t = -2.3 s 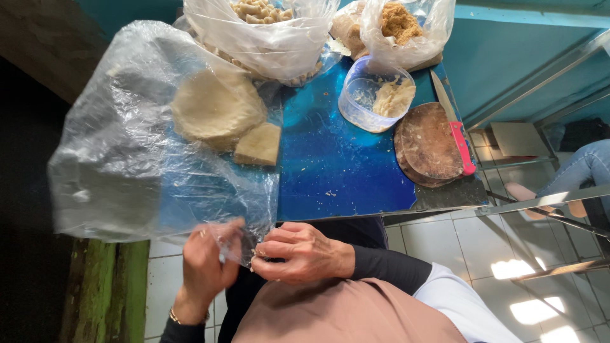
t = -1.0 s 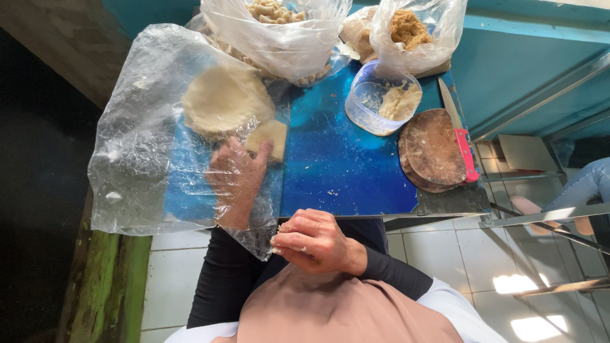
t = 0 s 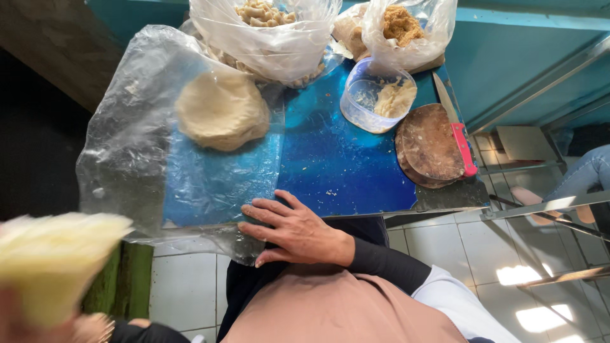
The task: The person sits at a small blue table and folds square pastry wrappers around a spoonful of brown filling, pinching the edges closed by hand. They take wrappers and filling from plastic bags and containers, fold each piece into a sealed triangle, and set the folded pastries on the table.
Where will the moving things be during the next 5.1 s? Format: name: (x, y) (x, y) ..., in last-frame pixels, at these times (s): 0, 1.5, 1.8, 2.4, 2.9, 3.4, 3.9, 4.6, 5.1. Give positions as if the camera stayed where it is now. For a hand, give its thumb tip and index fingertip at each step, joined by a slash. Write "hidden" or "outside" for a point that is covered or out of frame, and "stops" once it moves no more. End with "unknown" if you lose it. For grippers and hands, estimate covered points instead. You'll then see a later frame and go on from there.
stack of wedge-shaped pastry wrappers: (52, 262) (302, 106) stops
thin wedge-shaped pastry wrapper: hidden hidden hidden (304, 97) (309, 102) (336, 89) (338, 173) stops
left hand: (145, 271)/(116, 204) (288, 105)/(293, 97) (292, 104)/(293, 98) (297, 99)/(301, 89) (304, 99)/(300, 96) (285, 94)/(286, 90) (329, 162)/(328, 154) stops
right hand: (258, 264)/(245, 228) (313, 107)/(312, 96) (309, 105)/(312, 99) (312, 102)/(312, 98) (316, 99)/(311, 99) (348, 92)/(344, 87) (370, 182)/(352, 175) (391, 134)/(387, 120) (389, 131)/(381, 118)

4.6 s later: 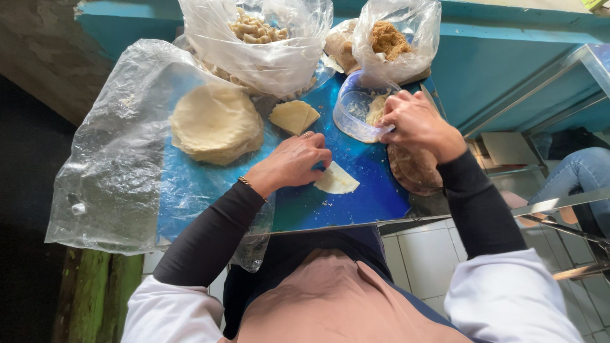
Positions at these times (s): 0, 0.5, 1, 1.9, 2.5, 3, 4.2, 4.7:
small white plastic spoon: hidden hidden hidden hidden hidden hidden (408, 44) (352, 165)
left hand: (320, 175)/(323, 168) (319, 174)/(319, 168) (317, 175)/(314, 170) (315, 173)/(314, 171) (315, 173)/(313, 172) (318, 173)/(314, 172) (314, 170)/(311, 168) (311, 164)/(307, 159)
right hand: (383, 143)/(378, 129) (381, 140)/(373, 127) (361, 171)/(336, 158) (411, 41)/(406, 35) (385, 59)/(390, 51) (400, 38)/(395, 42) (424, 40)/(419, 42) (371, 158)/(365, 156)

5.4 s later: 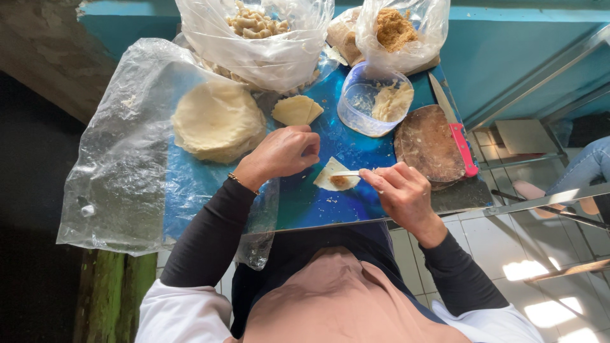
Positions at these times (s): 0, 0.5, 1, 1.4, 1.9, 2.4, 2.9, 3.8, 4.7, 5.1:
thin wedge-shaped pastry wrapper: (335, 177) (335, 177) (335, 177) (336, 176) (335, 176) (332, 170) (334, 170) (333, 168) (332, 166) (335, 163)
small white plastic spoon: (348, 173) (415, 37) (398, 44) stops
left hand: (315, 161)/(311, 154) (317, 180)/(308, 171) (320, 185)/(312, 179) (320, 184)/(313, 181) (332, 190)/(330, 182) (329, 180)/(324, 178) (326, 172)/(323, 172) (325, 169)/(324, 168) (323, 163)/(324, 164) (330, 168)/(327, 166)
right hand: (378, 180)/(361, 170) (435, 53)/(436, 44) (365, 163)/(366, 158) (351, 180)/(356, 173) (344, 191)/(342, 176) (336, 185)/(336, 177) (335, 177)/(334, 169) (337, 172)/(336, 167) (337, 179)/(336, 169) (338, 169)/(338, 160)

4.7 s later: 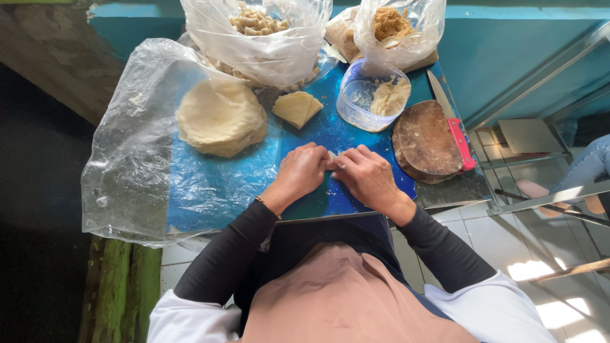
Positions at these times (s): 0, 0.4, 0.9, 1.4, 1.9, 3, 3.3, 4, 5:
thin wedge-shaped pastry wrapper: (332, 161) (335, 158) (335, 156) (337, 143) (304, 6) hidden hidden hidden hidden
thin wedge-shaped pastry wrapper: hidden hidden hidden hidden hidden (312, 122) (317, 150) (329, 155) (323, 164)
left hand: (324, 160)/(325, 161) (331, 165)/(328, 163) (328, 158)/(327, 157) (327, 144)/(324, 144) (326, 142)/(321, 154) (297, 117)/(295, 103) (304, 125)/(309, 125) (320, 149)/(312, 138) (312, 150)/(307, 148)
right hand: (338, 175)/(336, 165) (339, 165)/(339, 156) (341, 157)/(339, 149) (333, 157)/(332, 135) (298, 4)/(306, 6) (323, 104)/(318, 103) (320, 125)/(323, 118) (338, 144)/(337, 140) (363, 133)/(360, 130)

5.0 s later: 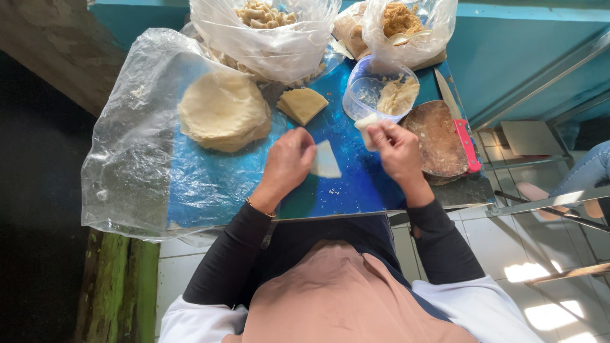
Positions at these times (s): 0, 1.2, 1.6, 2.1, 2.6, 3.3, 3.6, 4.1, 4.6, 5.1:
thin wedge-shaped pastry wrapper: (325, 162) (342, 171) stops
thin wedge-shaped pastry wrapper: (368, 131) (306, 103) stops
small white plastic spoon: (404, 39) (404, 39) (404, 39) (404, 39) (404, 39) (406, 40) (413, 38) (426, 33) (425, 40) (348, 162)
left hand: (314, 147)/(309, 145) (297, 102)/(302, 95) (336, 149)/(337, 145) (323, 179)/(327, 175) (324, 178)/(327, 174) (321, 179)/(325, 178) (322, 181)/(325, 180) (318, 181)/(325, 179) (319, 180)/(325, 176) (323, 178)/(336, 160)
right hand: (366, 132)/(364, 128) (326, 110)/(328, 92) (391, 127)/(398, 122) (367, 158)/(343, 150) (364, 168)/(339, 156) (413, 30)/(422, 27) (388, 28)/(393, 28) (435, 21)/(431, 23) (436, 31)/(431, 34) (370, 160)/(366, 156)

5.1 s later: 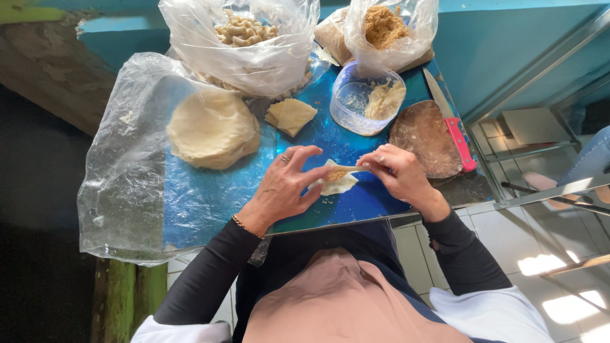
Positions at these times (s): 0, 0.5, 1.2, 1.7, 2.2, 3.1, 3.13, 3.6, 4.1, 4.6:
thin wedge-shaped pastry wrapper: (335, 180) (335, 180) (335, 180) (335, 180) (333, 179) (331, 175) (331, 175) (332, 173) stops
small white plastic spoon: (343, 169) (344, 173) (408, 66) (388, 39) hidden hidden hidden hidden hidden hidden
left hand: (319, 186)/(330, 168) (323, 197)/(336, 179) (322, 195)/(325, 181) (315, 190)/(308, 182) (317, 185)/(311, 182) (322, 195)/(326, 190) (322, 193)/(326, 188) (326, 174)/(324, 169) (328, 180)/(325, 177) (328, 170)/(325, 167)
right hand: (366, 164)/(362, 160) (368, 171)/(361, 164) (442, 69)/(434, 71) (387, 71)/(386, 74) (348, 180)/(357, 173) (340, 199)/(338, 182) (339, 197)/(338, 182) (335, 178)/(336, 171) stops

